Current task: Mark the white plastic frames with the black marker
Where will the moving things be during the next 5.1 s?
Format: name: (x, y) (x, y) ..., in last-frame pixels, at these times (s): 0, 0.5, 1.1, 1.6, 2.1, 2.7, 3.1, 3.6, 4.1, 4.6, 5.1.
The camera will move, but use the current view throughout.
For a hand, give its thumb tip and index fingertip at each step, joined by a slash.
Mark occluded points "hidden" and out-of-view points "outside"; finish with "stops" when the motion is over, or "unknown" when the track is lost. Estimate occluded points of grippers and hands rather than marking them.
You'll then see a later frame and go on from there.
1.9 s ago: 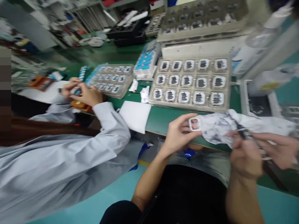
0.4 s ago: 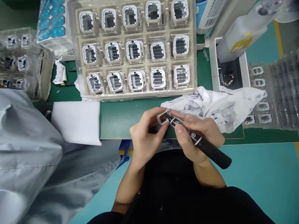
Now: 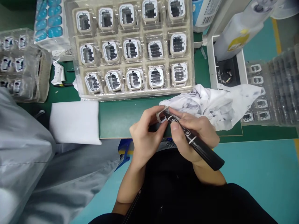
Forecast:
black marker: (195, 141) (200, 131) (197, 130) (185, 141) (191, 137) (194, 134) (195, 133) (204, 135) (202, 137) (202, 139) (199, 140)
left hand: (166, 120)/(164, 109) (171, 119)/(162, 108) (170, 118)/(161, 108) (170, 116)/(160, 107) (170, 117)/(161, 108) (172, 118)/(161, 107) (177, 122)/(160, 107) (178, 129)/(161, 109) (177, 128)/(161, 108) stops
right hand: (170, 124)/(174, 127) (173, 115)/(181, 124) (171, 114)/(178, 125) (164, 122)/(166, 130) (169, 116)/(175, 127) (171, 117)/(177, 128) (172, 117)/(178, 127) (185, 119)/(188, 114) (179, 121)/(181, 124) (177, 123)/(179, 128) (174, 123)/(176, 130)

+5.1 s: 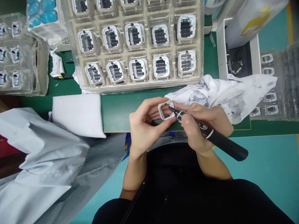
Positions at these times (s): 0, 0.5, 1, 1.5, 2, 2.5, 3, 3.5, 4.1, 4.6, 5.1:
black marker: (209, 133) (207, 133) (206, 139) (199, 141) (202, 143) (202, 144) (197, 142) (206, 136) (215, 132) (204, 134) (203, 133)
left hand: (185, 120)/(167, 101) (183, 118)/(167, 101) (181, 119)/(165, 100) (180, 123)/(165, 101) (177, 125)/(165, 97) (176, 126)/(168, 95) (176, 120)/(167, 94) (179, 119)/(168, 92) (179, 119)/(169, 91) (180, 119)/(172, 93) (177, 116)/(170, 95)
right hand: (181, 116)/(184, 123) (178, 113)/(176, 119) (175, 121)/(178, 126) (175, 122)/(175, 130) (177, 125)/(176, 131) (179, 125)/(177, 131) (172, 124)/(174, 127) (177, 118)/(183, 113) (182, 118)/(182, 113) (176, 116)/(182, 115) (177, 113)/(180, 117)

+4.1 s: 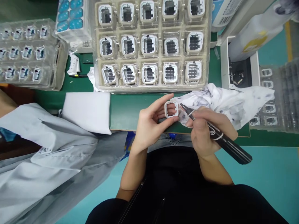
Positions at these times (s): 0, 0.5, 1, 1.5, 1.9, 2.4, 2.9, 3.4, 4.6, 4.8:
black marker: (216, 134) (206, 136) (205, 135) (205, 134) (205, 135) (204, 137) (209, 139) (205, 137) (221, 142) (225, 142)
white plastic frame: (171, 109) (172, 110) (173, 111) (173, 112) (173, 113) (173, 113) (172, 112) (171, 112) (172, 113) (168, 100)
left hand: (183, 121)/(175, 96) (184, 121)/(177, 97) (180, 119)/(176, 99) (177, 117)/(176, 99) (176, 116)/(178, 101) (176, 117)/(177, 103) (181, 121)/(173, 96) (181, 120)/(173, 98) (184, 123)/(173, 104) (181, 106)/(169, 86)
right hand: (187, 120)/(186, 115) (180, 119)/(186, 118) (181, 116)/(184, 119) (180, 116)/(184, 117) (181, 116)/(184, 120) (181, 116)/(183, 119) (185, 119)/(186, 122) (181, 118)/(183, 120) (198, 122)/(207, 123) (207, 123)/(215, 126)

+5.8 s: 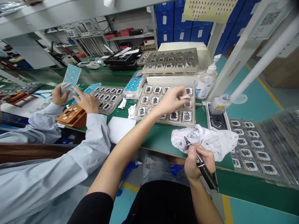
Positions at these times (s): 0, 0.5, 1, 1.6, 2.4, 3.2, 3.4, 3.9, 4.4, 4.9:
black marker: (200, 163) (203, 166) (198, 160) (191, 154) (188, 155) (189, 153) stops
white plastic frame: (186, 99) (169, 131) (172, 138) stops
left hand: (186, 101)/(182, 98) (177, 133)/(169, 125) (176, 143)/(174, 133) (175, 143)/(175, 133) (173, 142)/(174, 134) (174, 143)/(174, 134) (174, 143)/(175, 134) (175, 143)/(174, 134) (175, 143)/(175, 134) (179, 145)/(174, 134)

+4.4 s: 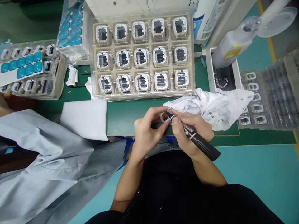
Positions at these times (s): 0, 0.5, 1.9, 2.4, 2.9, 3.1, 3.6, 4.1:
black marker: (194, 136) (195, 136) hidden hidden hidden (196, 140) (196, 137) (211, 142)
white plastic frame: (166, 116) (165, 116) (161, 114) (160, 114) (161, 113) (161, 114) (164, 115) (165, 105)
left hand: (170, 120)/(168, 109) (175, 122)/(167, 109) (175, 128)/(162, 108) (173, 126)/(163, 106) (171, 127)/(164, 101) (173, 128)/(165, 103) (174, 123)/(167, 106) (177, 112)/(168, 88)

